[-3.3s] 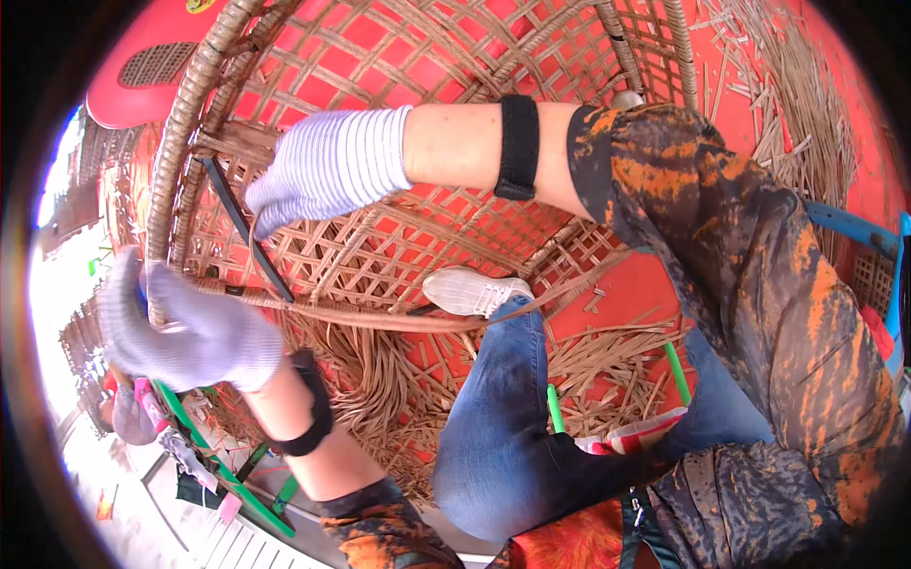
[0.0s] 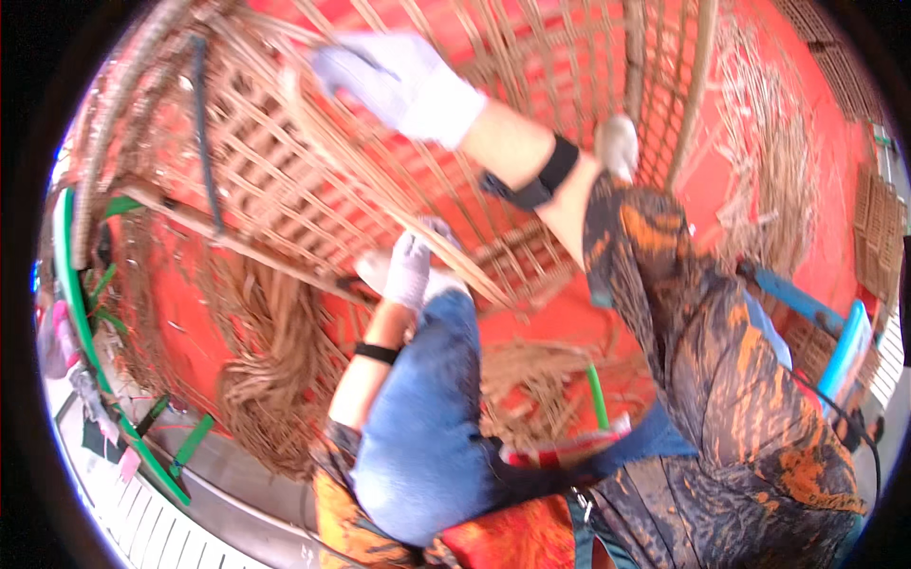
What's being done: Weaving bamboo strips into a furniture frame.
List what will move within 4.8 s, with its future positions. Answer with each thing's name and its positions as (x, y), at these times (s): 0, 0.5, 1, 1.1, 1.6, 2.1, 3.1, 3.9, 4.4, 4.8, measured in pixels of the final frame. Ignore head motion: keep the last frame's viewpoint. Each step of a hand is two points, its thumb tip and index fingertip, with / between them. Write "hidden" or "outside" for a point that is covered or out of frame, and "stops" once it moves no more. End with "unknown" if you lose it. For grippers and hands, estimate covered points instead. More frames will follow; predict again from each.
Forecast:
woven lattice furniture frame: (463, 178) (463, 178) (463, 178) (463, 178) (459, 74) (464, 89) (452, 52) stops
long flat bamboo strip: (406, 220) (374, 223) (357, 196) (380, 179) (345, 230) (358, 279) (395, 236) (478, 234) stops
left hand: (431, 230)/(442, 229) (316, 148)/(334, 146) (279, 118)/(284, 102) (137, 101)/(141, 71) (128, 122)/(150, 124) (97, 232)/(111, 194) (374, 99)/(387, 110) (274, 27)/(244, 44) (262, 39)/(230, 58) (277, 40)/(254, 57)
right hand: (329, 75)/(306, 72) (333, 100)/(333, 93) (360, 122)/(362, 126) (388, 104)/(390, 114) (368, 168)/(389, 171) (391, 231)/(412, 223) (471, 48)/(461, 53) (292, 25)/(296, 35) (294, 30)/(300, 38) (308, 34)/(310, 44)

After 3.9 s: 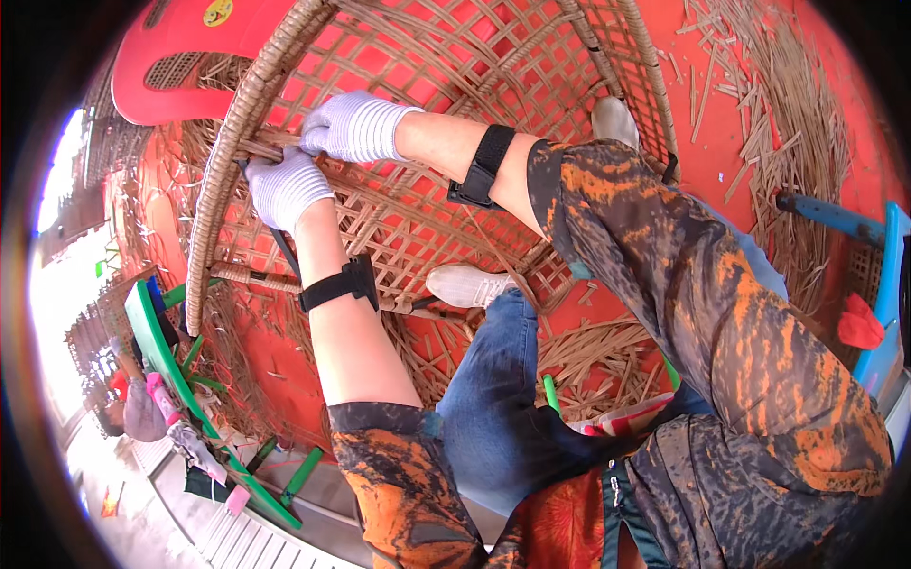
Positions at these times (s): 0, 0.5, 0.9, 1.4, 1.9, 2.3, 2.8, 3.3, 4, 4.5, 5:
long flat bamboo strip: (498, 253) (496, 251) (501, 250) (502, 239) (478, 232) (412, 239) (422, 429) (459, 241) (457, 262) (461, 242) (429, 207)
left hand: (288, 145)/(270, 161) (283, 155)/(263, 172) (294, 151)/(281, 166) (282, 162)/(291, 151) (301, 153)/(314, 139) (283, 217)/(283, 219) (457, 568)/(451, 562) (318, 231)/(317, 224) (288, 161)/(279, 165) (284, 148)/(294, 142) (304, 121)/(309, 125)
right hand: (302, 145)/(307, 147) (305, 149)/(312, 149) (316, 148)/(321, 151) (324, 149)/(330, 144) (354, 163)/(358, 156) (275, 161)/(295, 166) (304, 132)/(310, 118) (302, 133)/(311, 131) (279, 152)/(296, 149) (313, 127)/(318, 116) (337, 125)/(361, 122)

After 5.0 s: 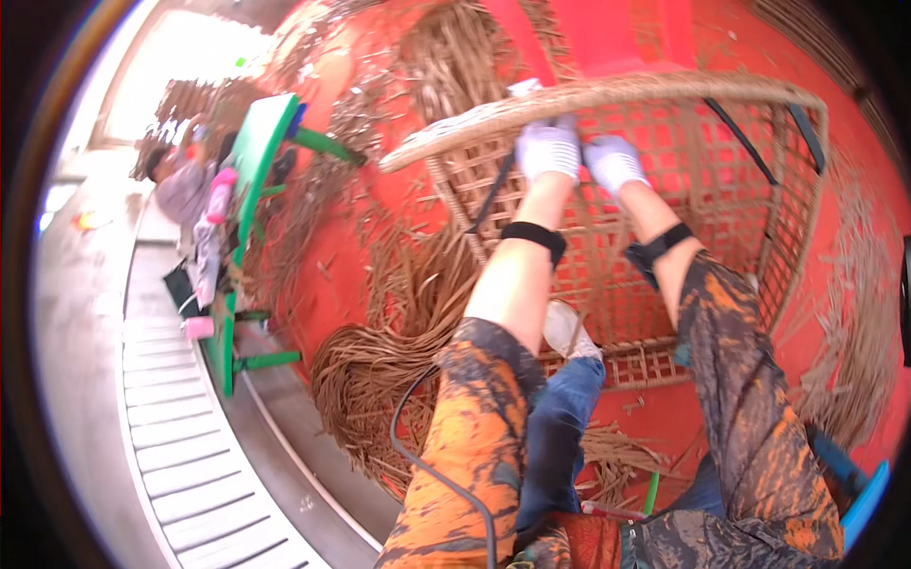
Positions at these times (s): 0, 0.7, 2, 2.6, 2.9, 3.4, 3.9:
long flat bamboo strip: (591, 256) (584, 261) (590, 296) (394, 343) (601, 311) (595, 294) (591, 317)
left hand: (560, 119)/(554, 124) (549, 121)/(541, 128) (507, 155)/(509, 166) (270, 484)/(268, 485) (332, 426)/(330, 422) (549, 124)/(535, 128) (540, 131)/(549, 123)
right hand: (577, 145)/(588, 156) (551, 115)/(557, 120) (535, 104)/(539, 113) (519, 131)/(517, 140) (580, 129)/(581, 129) (572, 92)/(576, 91) (547, 142)/(560, 146)

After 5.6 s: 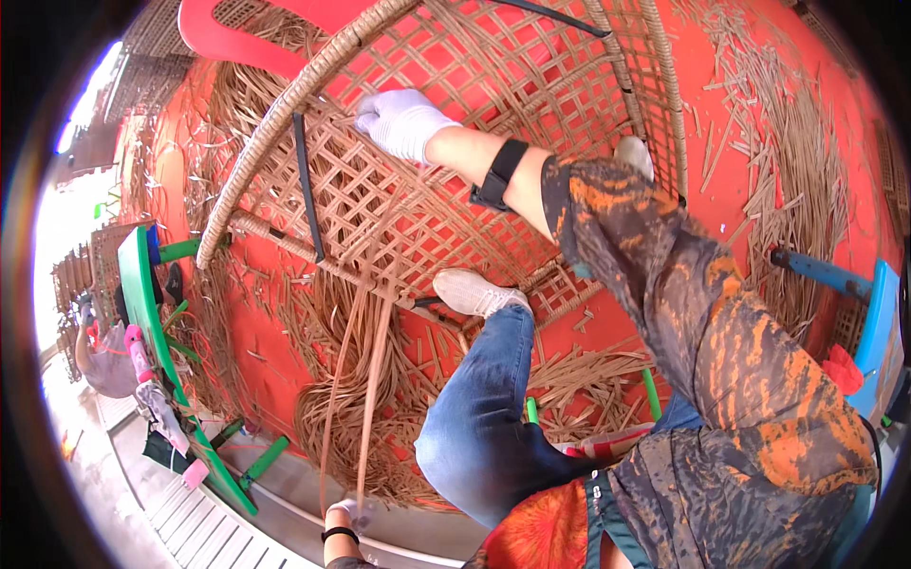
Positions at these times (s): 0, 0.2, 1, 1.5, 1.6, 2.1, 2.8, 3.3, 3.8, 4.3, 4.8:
long flat bamboo strip: (379, 349) (496, 268) (486, 251) (417, 243) (426, 243) (408, 224) (504, 290) (504, 302) (356, 370) (505, 276) (499, 253)
left hand: (373, 509)/(369, 516) (374, 326)/(377, 332) (357, 133)/(362, 124) (339, 149)/(342, 148) (353, 166)/(353, 174) (343, 182)/(340, 181) (370, 135)/(364, 122) (334, 239)/(330, 244) (308, 545)/(310, 549) (365, 206)/(355, 203) (380, 130)/(377, 133)
right hand: (359, 120)/(358, 115) (381, 126)/(383, 125) (381, 120)/(394, 121) (369, 146)/(386, 140) (373, 136)/(387, 120) (384, 123)/(388, 122) (376, 126)/(393, 125) (374, 154)/(385, 148) (391, 141)/(402, 135) (399, 117)/(406, 124) (428, 107)/(431, 112)

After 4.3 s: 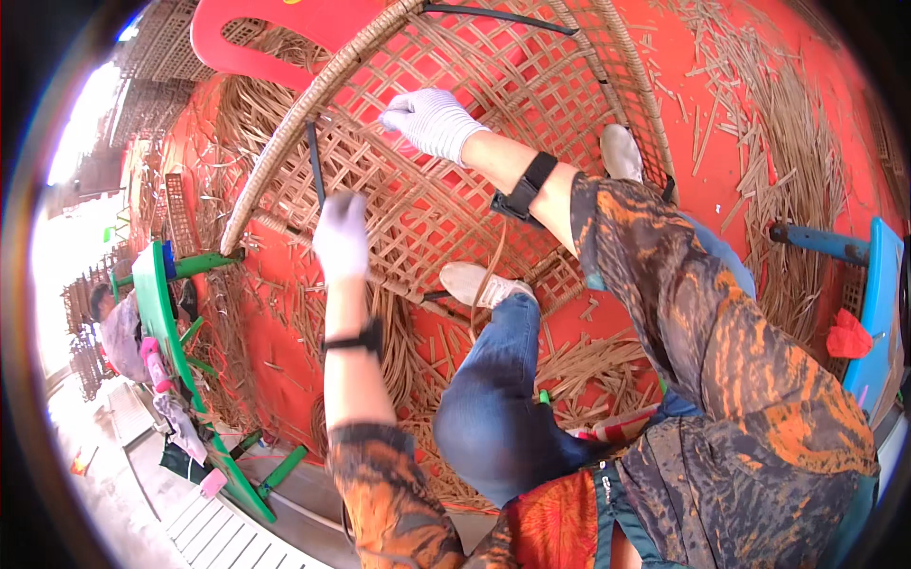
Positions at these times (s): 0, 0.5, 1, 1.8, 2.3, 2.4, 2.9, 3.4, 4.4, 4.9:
long flat bamboo strip: (492, 263) (486, 245) (483, 261) (479, 263) (469, 275) (479, 271) (430, 343) (444, 221) (479, 267) (434, 341)
left hand: (355, 206)/(346, 205) (366, 135)/(364, 139) (363, 137)/(362, 134) (371, 133)/(365, 130) (347, 180)/(342, 180) (356, 231)/(357, 244) (378, 546)/(374, 554) (374, 140)/(362, 149) (384, 223)/(381, 223) (377, 487)/(360, 475)
right hand: (382, 119)/(390, 126) (409, 110)/(413, 115) (397, 129)/(401, 117) (369, 146)/(370, 142) (364, 171)/(378, 176) (379, 162)/(393, 172) (366, 157)/(374, 148) (374, 131)/(380, 131) (381, 156)/(391, 160) (393, 142)/(393, 139)

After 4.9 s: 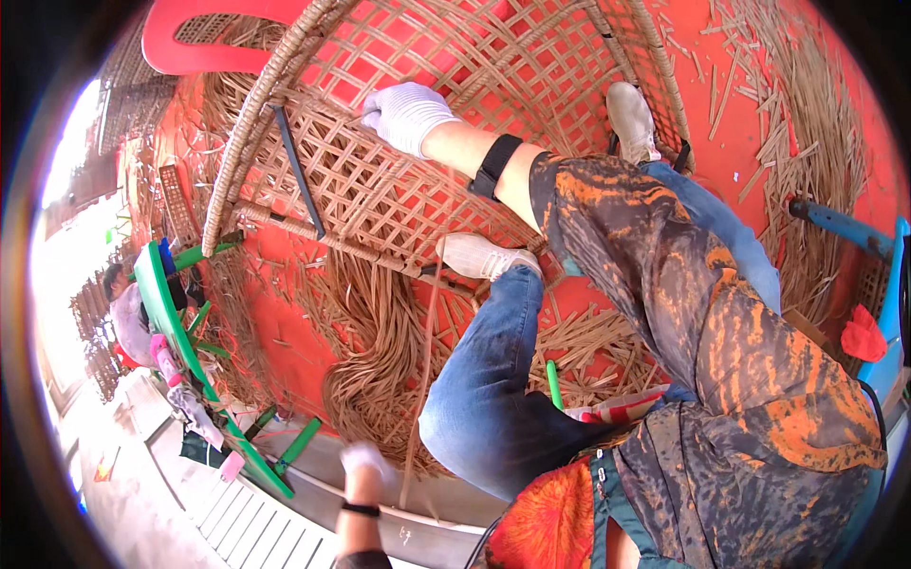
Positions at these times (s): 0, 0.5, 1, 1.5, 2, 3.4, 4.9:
long flat bamboo strip: (430, 327) (458, 239) (457, 244) (458, 251) (443, 285) (475, 252) (451, 214)
left hand: (387, 467)/(370, 455) (359, 123)/(350, 128) (357, 133)/(354, 119) (358, 258)/(354, 259) (406, 459)/(392, 449) (365, 127)/(364, 127) (379, 142)/(378, 137)
right hand: (369, 119)/(370, 115) (361, 119)/(368, 121) (366, 124)/(380, 123) (355, 151)/(368, 153) (359, 127)/(368, 125) (376, 130)/(389, 123) (380, 137)/(387, 141)

